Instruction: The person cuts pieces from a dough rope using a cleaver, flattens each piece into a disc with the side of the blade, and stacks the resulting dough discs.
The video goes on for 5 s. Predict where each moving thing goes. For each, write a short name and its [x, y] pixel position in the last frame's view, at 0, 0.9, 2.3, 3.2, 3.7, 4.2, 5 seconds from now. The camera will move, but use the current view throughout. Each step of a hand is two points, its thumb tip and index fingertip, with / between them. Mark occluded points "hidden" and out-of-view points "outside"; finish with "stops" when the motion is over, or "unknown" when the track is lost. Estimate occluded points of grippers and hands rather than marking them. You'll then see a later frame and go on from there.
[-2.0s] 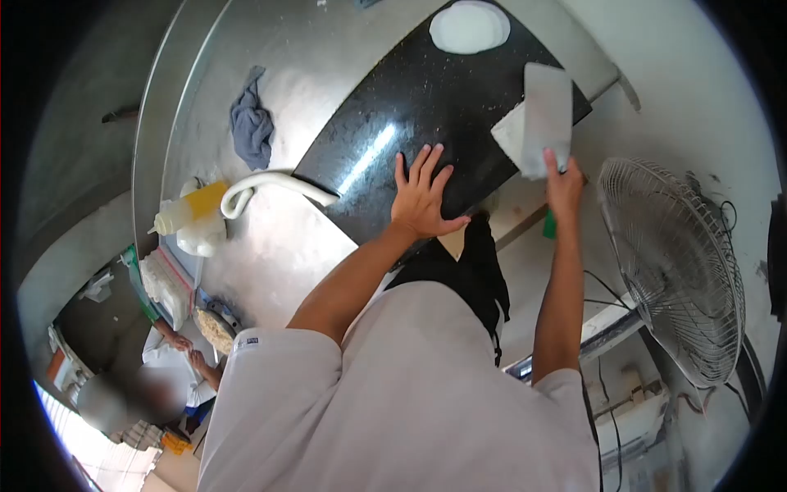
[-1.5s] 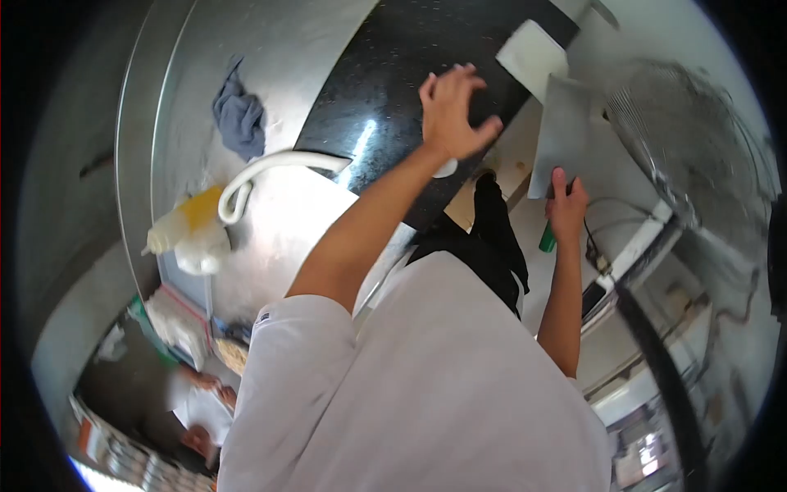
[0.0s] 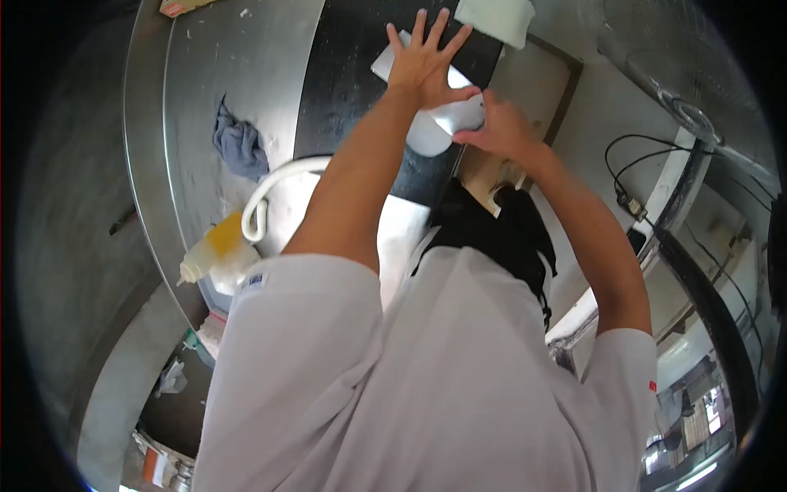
cleaver with green handle: [440, 93] [455, 88] [454, 99] [514, 111] [455, 174] [449, 112] [460, 67]
white dough piece: [428, 135] [428, 135] [428, 135] [424, 133] [405, 126] outside outside
left hand: [475, 93]/[473, 30] [484, 84]/[454, 19] [475, 93]/[494, 35] [429, 101]/[442, 101] [391, 113]/[405, 98] outside [310, 118]/[284, 150]
right hand: [457, 140]/[476, 102] [482, 125]/[490, 79] [468, 127]/[479, 92] [527, 152]/[538, 134] [479, 200]/[488, 179] [487, 132]/[493, 119] [498, 81]/[500, 68]

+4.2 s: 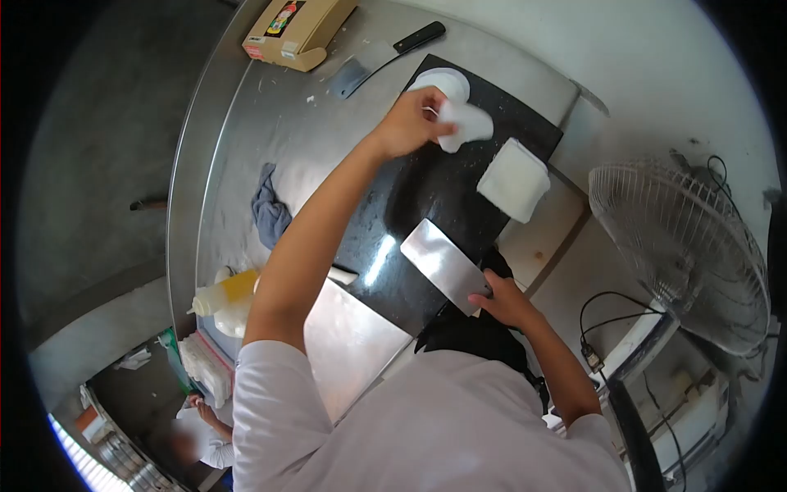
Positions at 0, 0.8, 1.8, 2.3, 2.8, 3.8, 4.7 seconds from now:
cleaver with green handle: [448, 268] [467, 234] [367, 275] [509, 288] [537, 261] [543, 289] [449, 253]
long white dough rope: [342, 276] [275, 268] [297, 266] stops
white dough piece: [464, 124] [432, 102] [432, 102] [432, 102] [432, 102] hidden hidden
white dough piece: hidden hidden [332, 320] [412, 308] [418, 304] [432, 296] [432, 296]
left hand: [455, 129]/[447, 112] [338, 236]/[310, 255] [357, 297]/[344, 297] [428, 285]/[424, 268] [471, 262]/[458, 225] [481, 244]/[457, 195] [473, 258]/[479, 198]
right hand: [471, 294]/[482, 280] [493, 256]/[499, 243] [399, 280]/[391, 259] [501, 320]/[514, 314] [527, 291]/[532, 289] [535, 303]/[537, 317] [449, 295]/[472, 263]

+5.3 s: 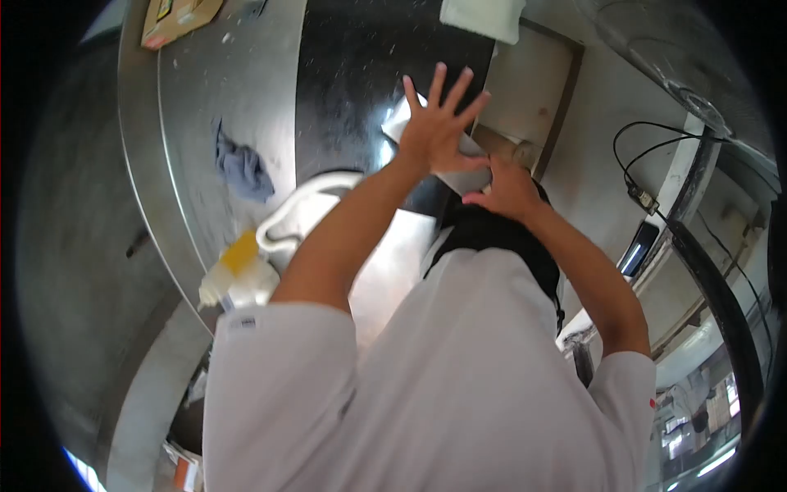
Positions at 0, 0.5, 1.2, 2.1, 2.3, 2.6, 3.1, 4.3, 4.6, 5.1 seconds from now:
cleaver with green handle: [448, 155] [458, 125] [453, 113] [460, 92] [473, 75] [480, 205] [446, 146] [440, 70] [354, 143] [358, 174]
white dough piece: [436, 150] [436, 150] [436, 150] [436, 150] [436, 150] [430, 155] [418, 156] outside stops
left hand: [482, 154]/[483, 84] [492, 119]/[468, 52] [484, 93]/[443, 21] [476, 67]/[470, 2] [450, 88]/[471, 41] [430, 125]/[453, 116] [415, 137]/[424, 128] [340, 171]/[316, 187] [371, 186]/[350, 194] [370, 196]/[357, 200]
right hand: [467, 185]/[487, 143] [489, 162]/[495, 118] [496, 137]/[491, 90] [471, 105]/[475, 70] [477, 82]/[481, 54] [504, 236]/[515, 210] [462, 155]/[470, 133] [484, 82]/[486, 66] [392, 112]/[385, 91] [392, 143]/[376, 133]

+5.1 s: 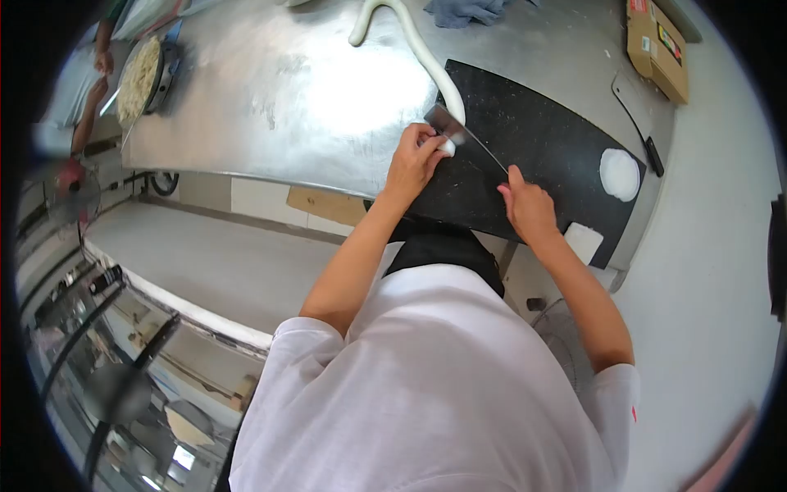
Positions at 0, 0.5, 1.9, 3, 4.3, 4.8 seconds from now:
cleaver with green handle: [467, 139] [534, 278] [534, 290] [483, 216] [498, 227] [514, 233]
white dough piece: [446, 148] [484, 216] [503, 230] stops
left hand: [443, 147]/[443, 136] [477, 209]/[493, 205] [557, 232]/[571, 206] [491, 237]/[545, 231] [515, 247]/[568, 231] [526, 252]/[575, 235]
right hand: [502, 184]/[511, 171] [501, 287]/[508, 290] [524, 295]/[505, 303] [453, 232]/[485, 238] [474, 249]/[507, 246] [489, 260]/[520, 252]

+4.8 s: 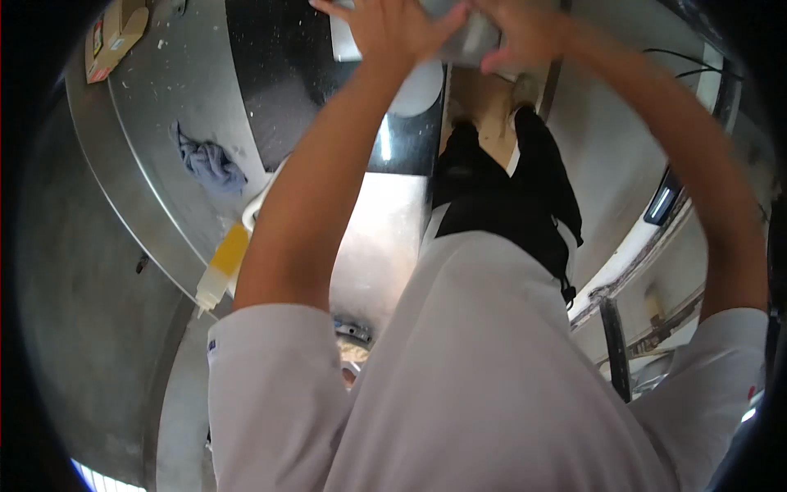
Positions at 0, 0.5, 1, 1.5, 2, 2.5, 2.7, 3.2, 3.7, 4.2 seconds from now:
cleaver with green handle: [430, 34] [425, 18] [506, 16] [521, 93] [427, 121] [403, 27] [413, 9] outside [290, 50] [305, 108]
long white dough rope: [256, 207] [256, 207] [256, 207] [256, 207] [256, 207] [256, 207] [256, 207] [253, 205] [235, 147] [248, 123]
white dough piece: [418, 90] [418, 90] [418, 90] [393, 91] [383, 86] hidden outside outside stops
left hand: [462, 5]/outside outside [400, 50]/outside [395, 58]/[404, 38] [370, 75]/[373, 53] outside outside [306, 148]/[292, 178] [316, 130]/[286, 134] [304, 138]/[288, 139]
right hand: [488, 65]/[470, 8] [455, 51]/outside [425, 8]/outside [540, 141]/[545, 112] [467, 145]/[466, 106] [464, 37]/[465, 19] [476, 16]/outside outside [335, 23]/[322, 8] [351, 85]/[333, 69]

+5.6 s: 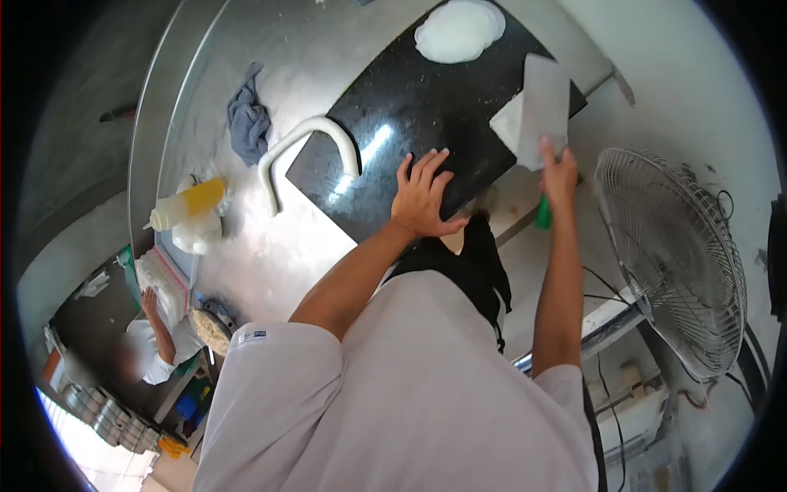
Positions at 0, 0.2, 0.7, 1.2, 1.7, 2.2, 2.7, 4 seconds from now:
cleaver with green handle: [544, 121] [547, 136] [509, 260] [418, 226] [426, 215] [438, 216] [453, 201] [472, 171]
left hand: [464, 215]/[449, 168] [463, 219]/[450, 176] [467, 202]/[457, 151] [446, 223]/[457, 165] [447, 232]/[484, 181] [460, 232]/[495, 184] [481, 206]/[492, 141] [487, 168]/[528, 124]
right hand: [540, 142]/[545, 155] [533, 154]/[536, 172] [496, 272]/[495, 284] [421, 254]/[447, 225] [416, 252]/[449, 233] [431, 250]/[467, 227] [457, 240]/[484, 203] [467, 199]/[497, 174]

